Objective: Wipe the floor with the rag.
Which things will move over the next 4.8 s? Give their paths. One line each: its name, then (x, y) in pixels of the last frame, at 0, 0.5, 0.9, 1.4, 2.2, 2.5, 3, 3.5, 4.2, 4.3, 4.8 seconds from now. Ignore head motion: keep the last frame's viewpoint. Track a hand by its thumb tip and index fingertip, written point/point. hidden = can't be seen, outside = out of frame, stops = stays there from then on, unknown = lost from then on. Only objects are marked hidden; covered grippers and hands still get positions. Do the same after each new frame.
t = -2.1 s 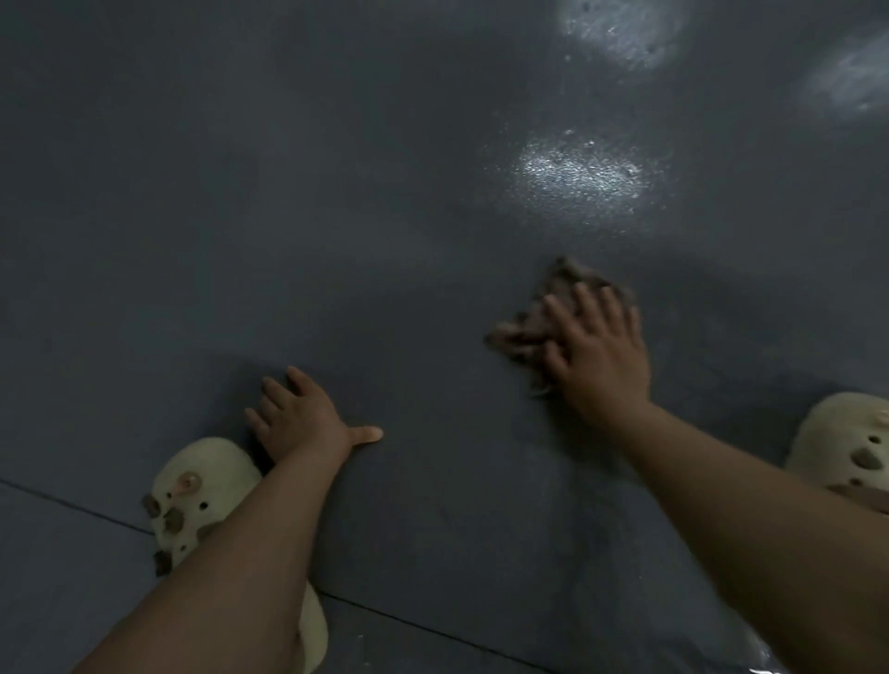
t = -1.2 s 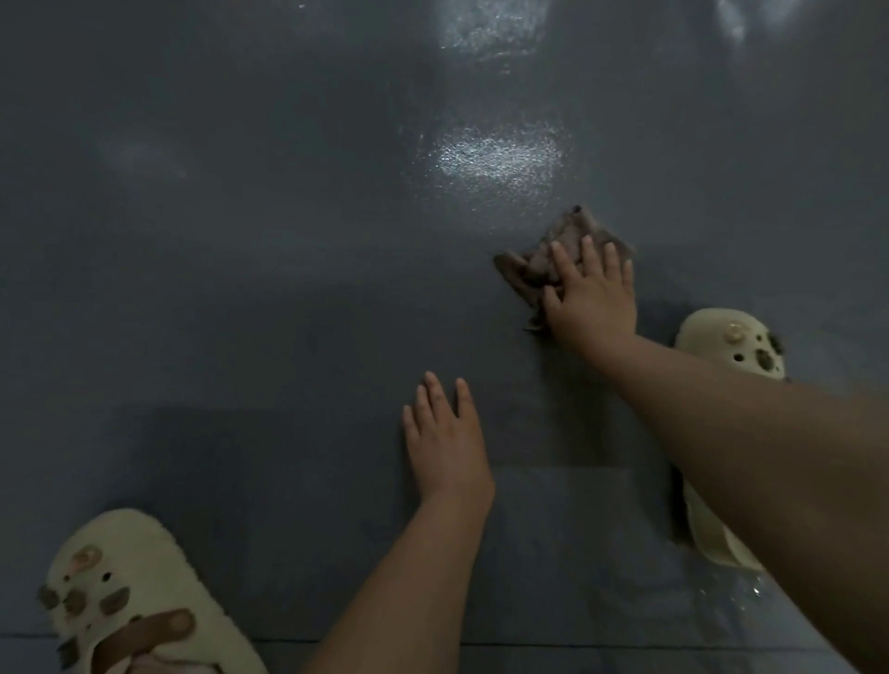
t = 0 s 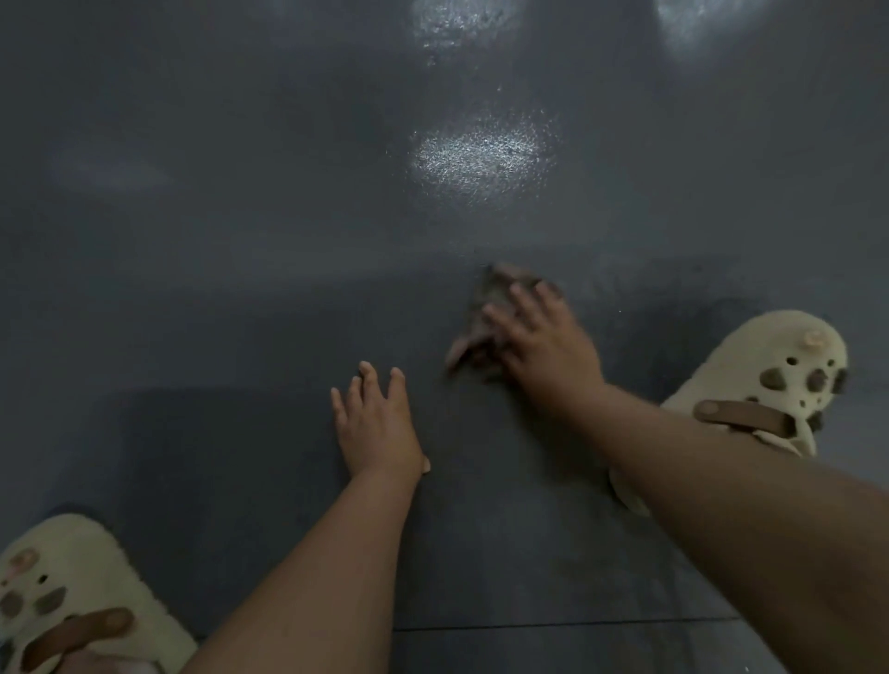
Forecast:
brown cloth rag: (500, 320) (482, 390) (528, 401) (527, 401) (665, 292) (586, 350) (595, 277) (685, 264) (750, 320) (701, 350) (830, 365)
left hand: (425, 460)/(388, 362) (419, 462)/(388, 361) (484, 468)/(472, 367) (484, 461)/(462, 372) (541, 448)/(495, 361) (537, 442)/(491, 362) (536, 441)/(494, 364) (533, 442)/(491, 365) (536, 442)/(497, 362) (554, 435)/(529, 341) (657, 457)/(671, 355)
right hand: (499, 344)/(496, 314) (472, 452)/(463, 403) (533, 438)/(524, 369) (568, 429)/(560, 396) (652, 313)/(667, 264) (573, 408)/(559, 378) (561, 301)/(566, 258) (660, 277)/(676, 239) (718, 343)/(739, 305) (664, 390)/(672, 355) (800, 390)/(835, 356)

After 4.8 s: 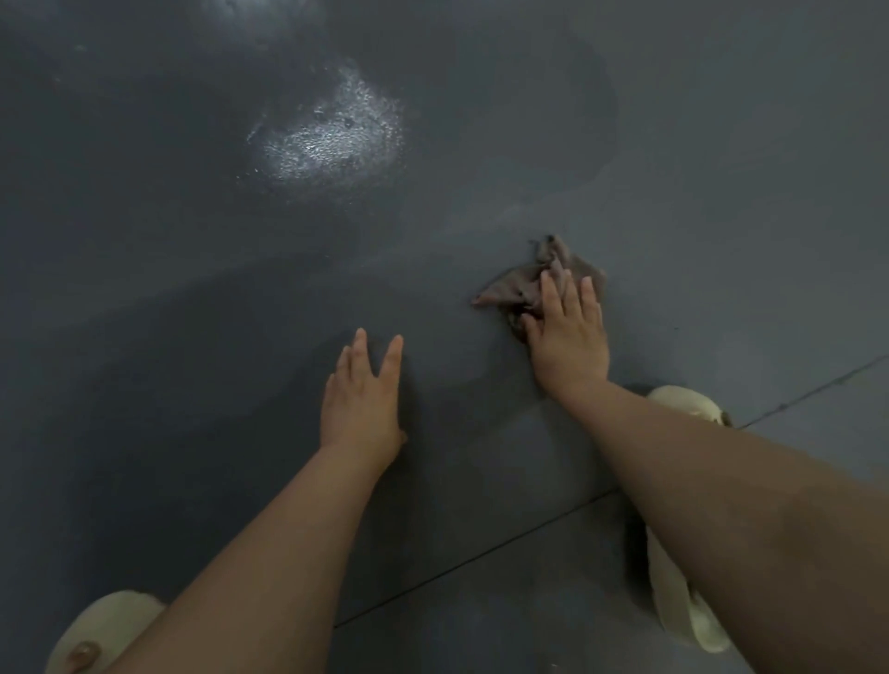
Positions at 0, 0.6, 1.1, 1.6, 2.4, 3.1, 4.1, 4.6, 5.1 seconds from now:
brown cloth rag: (543, 285) (599, 297) (565, 245) (516, 229) (565, 343) (606, 327) (623, 453) (631, 572) (577, 641)
left hand: (407, 425)/(390, 325) (445, 394)/(436, 288) (459, 384)/(436, 277) (461, 383)/(436, 279) (457, 426)/(454, 333) (498, 472)/(491, 369) (609, 506)/(604, 421) (636, 582)/(655, 626) (508, 625)/outside
right hand: (526, 315)/(548, 274) (575, 318)/(608, 289) (538, 265)/(560, 227) (516, 232)/(534, 174) (532, 368)/(559, 352) (592, 349)/(635, 317) (632, 487)/(647, 496) (622, 578)/(613, 537) (615, 592)/(623, 627)

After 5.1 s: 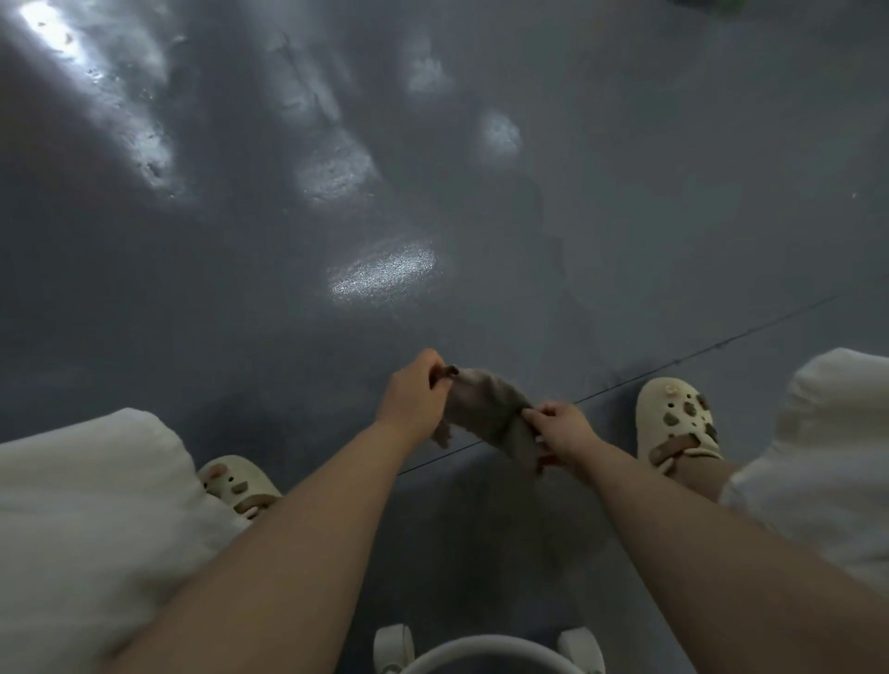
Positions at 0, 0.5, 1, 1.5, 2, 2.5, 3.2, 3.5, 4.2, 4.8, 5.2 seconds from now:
brown cloth rag: (488, 410) (531, 413) (523, 361) (525, 358) (585, 410) (539, 367) (547, 392) (482, 368) (449, 316) (406, 340) (433, 349)
left hand: (443, 375)/(442, 382) (513, 435)/(512, 424) (471, 414)/(475, 373) (471, 450)/(466, 380) (469, 449)/(467, 381) (474, 451)/(469, 381) (466, 445)/(456, 380) (421, 451)/(386, 382) (398, 442)/(365, 376) stops
right hand: (522, 413)/(525, 427) (523, 402)/(531, 402) (539, 393)/(534, 379) (485, 356)/(498, 328) (564, 394)/(598, 383) (507, 362)/(516, 335) (520, 370)/(550, 365) (446, 369)/(455, 344) (419, 326)/(425, 300) (386, 365)/(391, 361) (401, 350)/(401, 327)

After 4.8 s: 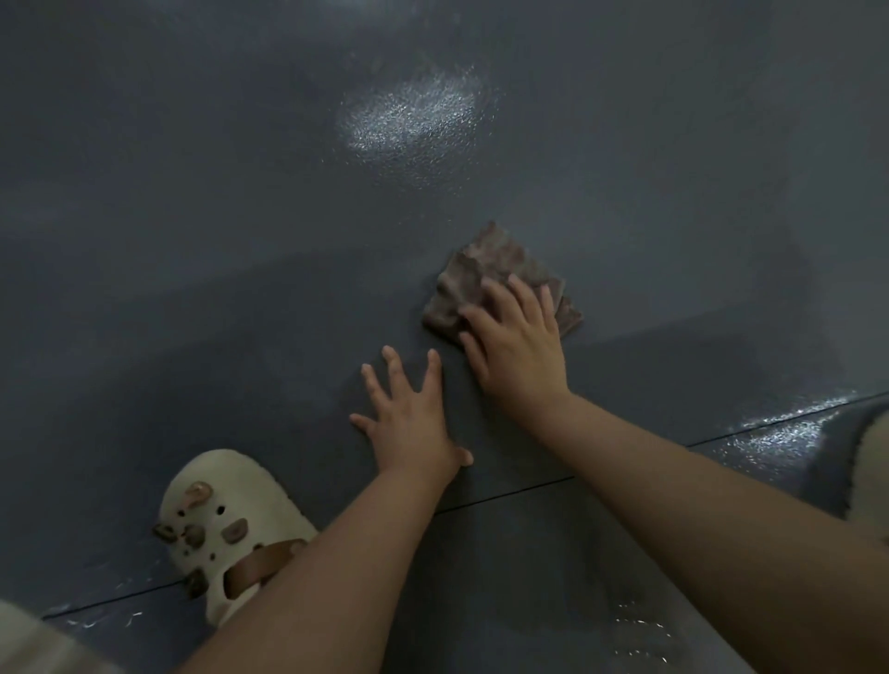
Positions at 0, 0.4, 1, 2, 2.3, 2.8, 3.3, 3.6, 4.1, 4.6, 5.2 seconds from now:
brown cloth rag: (499, 289) (539, 306) (588, 391) (766, 458) (706, 445) (478, 442) (478, 587) (487, 551) (484, 439) (425, 358) (343, 296)
left hand: (471, 450)/(428, 342) (472, 452)/(428, 342) (469, 453)/(425, 343) (464, 445)/(460, 370) (464, 459)/(459, 390) (398, 508)/(394, 424) (390, 635)/(399, 518) (427, 606)/(428, 505) (499, 511)/(493, 427) (452, 377)/(434, 321) (393, 307)/(356, 257)
right hand: (464, 333)/(468, 317) (487, 303)/(486, 259) (521, 400)/(543, 360) (731, 436)/(762, 411) (665, 427)/(704, 397) (491, 477)/(484, 423) (533, 607)/(512, 549) (523, 558)/(504, 509) (514, 454)/(510, 422) (475, 380)/(482, 342) (470, 375)/(482, 338)

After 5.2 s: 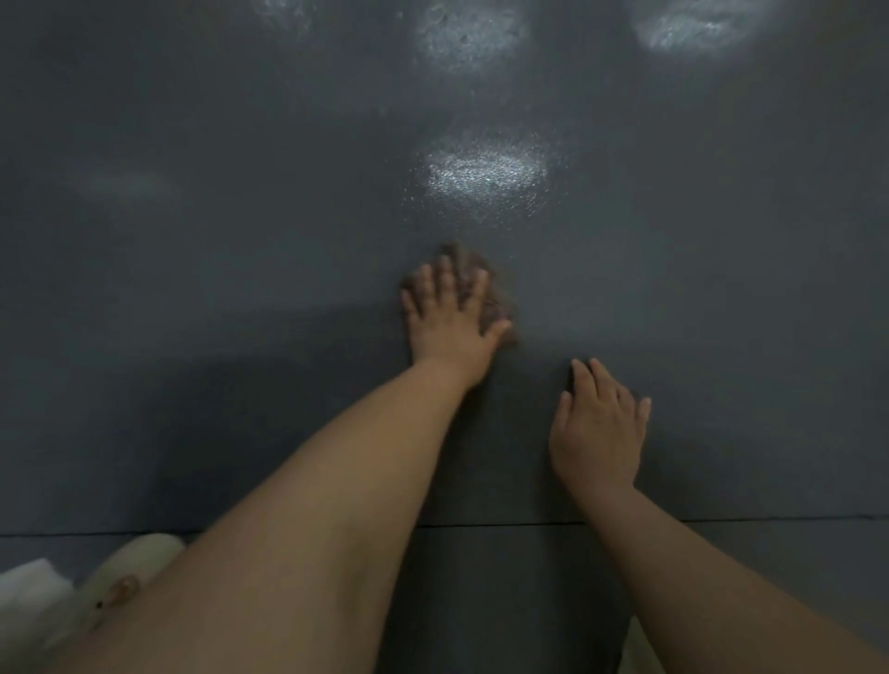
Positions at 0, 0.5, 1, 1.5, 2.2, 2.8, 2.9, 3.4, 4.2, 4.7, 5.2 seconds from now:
brown cloth rag: (458, 296) (358, 292) (516, 409) (299, 310) (441, 465) (216, 430) (194, 443) (123, 505) (232, 415) (134, 404) (89, 362)
left hand: (503, 315)/(478, 264) (385, 310)/(366, 262) (550, 479)/(538, 424) (321, 327)/(301, 278) (445, 527)/(454, 494) (237, 481)/(213, 406) (213, 506)/(192, 424) (102, 566)/(69, 458) (89, 515)/(70, 426) (59, 540)/(12, 443) (56, 541)/(13, 444)
right hand: (567, 395)/(581, 363) (571, 392)/(583, 362) (581, 388)/(584, 362) (508, 380)/(519, 345) (459, 385)/(471, 357) (328, 441)/(346, 389) (292, 461)/(310, 398) (160, 518)/(185, 443) (191, 439)/(222, 382) (89, 425)/(127, 379) (42, 383)/(81, 345)

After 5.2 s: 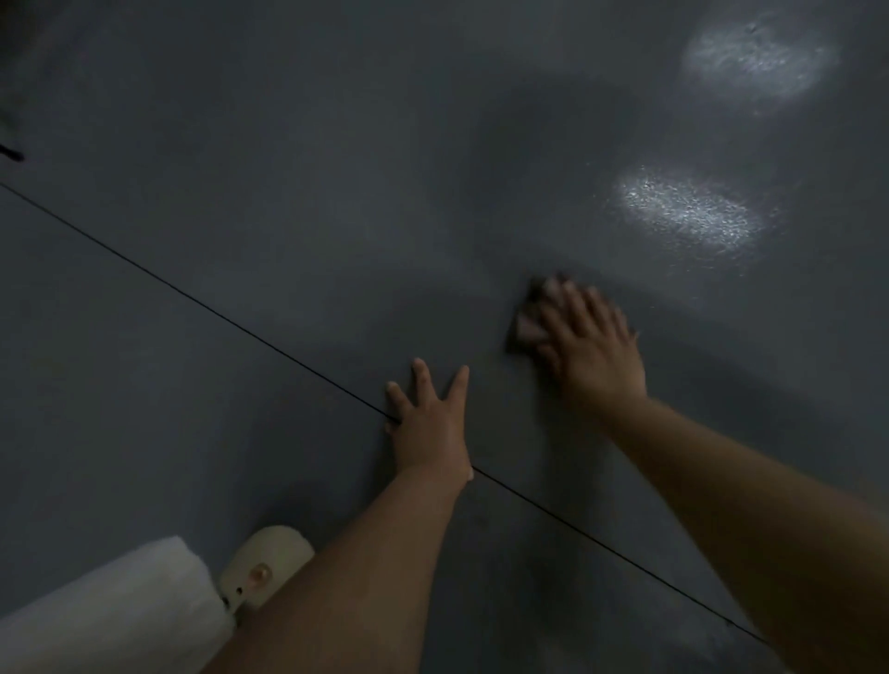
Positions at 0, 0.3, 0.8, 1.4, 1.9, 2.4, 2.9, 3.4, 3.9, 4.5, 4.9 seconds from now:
brown cloth rag: (563, 327) (509, 351) (453, 248) (487, 239) (405, 435) (457, 398) (473, 348) (449, 437) (442, 517) (427, 404) (441, 318)
left hand: (467, 470)/(458, 360) (461, 458)/(461, 367) (455, 442)/(461, 360) (464, 454)/(455, 358) (404, 485)/(343, 412) (442, 530)/(378, 436) (409, 507)/(343, 428) (402, 527)/(362, 446) (431, 557)/(388, 459) (453, 448)/(405, 382) (482, 336)/(459, 282)
right hand: (533, 330)/(539, 298) (489, 384)/(479, 343) (426, 271)/(415, 236) (453, 256)/(455, 220) (403, 471)/(371, 428) (424, 428)/(419, 378) (436, 361)/(443, 320) (446, 459)/(432, 417) (418, 575)/(409, 512) (439, 402)/(421, 371) (529, 392)/(532, 347)

